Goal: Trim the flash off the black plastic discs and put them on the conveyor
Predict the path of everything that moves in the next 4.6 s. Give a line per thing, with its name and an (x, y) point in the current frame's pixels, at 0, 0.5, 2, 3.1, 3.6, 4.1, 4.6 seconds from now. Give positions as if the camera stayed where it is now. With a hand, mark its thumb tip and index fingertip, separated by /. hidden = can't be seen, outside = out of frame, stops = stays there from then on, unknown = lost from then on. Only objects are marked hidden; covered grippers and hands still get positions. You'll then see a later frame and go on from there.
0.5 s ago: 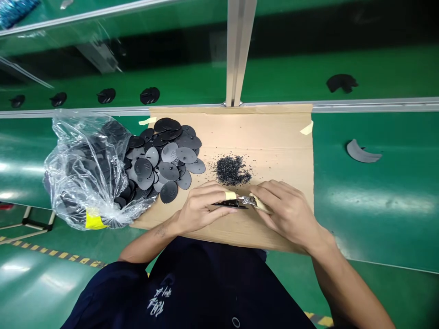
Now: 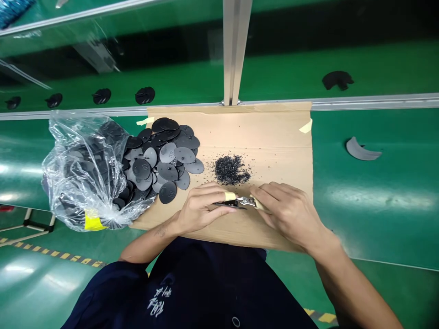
black plastic disc: (230, 205) (225, 196) (235, 198) (238, 196) (235, 184) (229, 195) (189, 89)
small metal cutting pliers: (250, 202) hidden (248, 194) (247, 186) (258, 186) (244, 196) (301, 198)
left hand: (238, 209)/(239, 199) (235, 198)/(237, 188) (225, 194)/(240, 188) (229, 194)/(238, 189) (232, 190)/(235, 182) (227, 183)/(226, 187) (191, 83)/(190, 84)

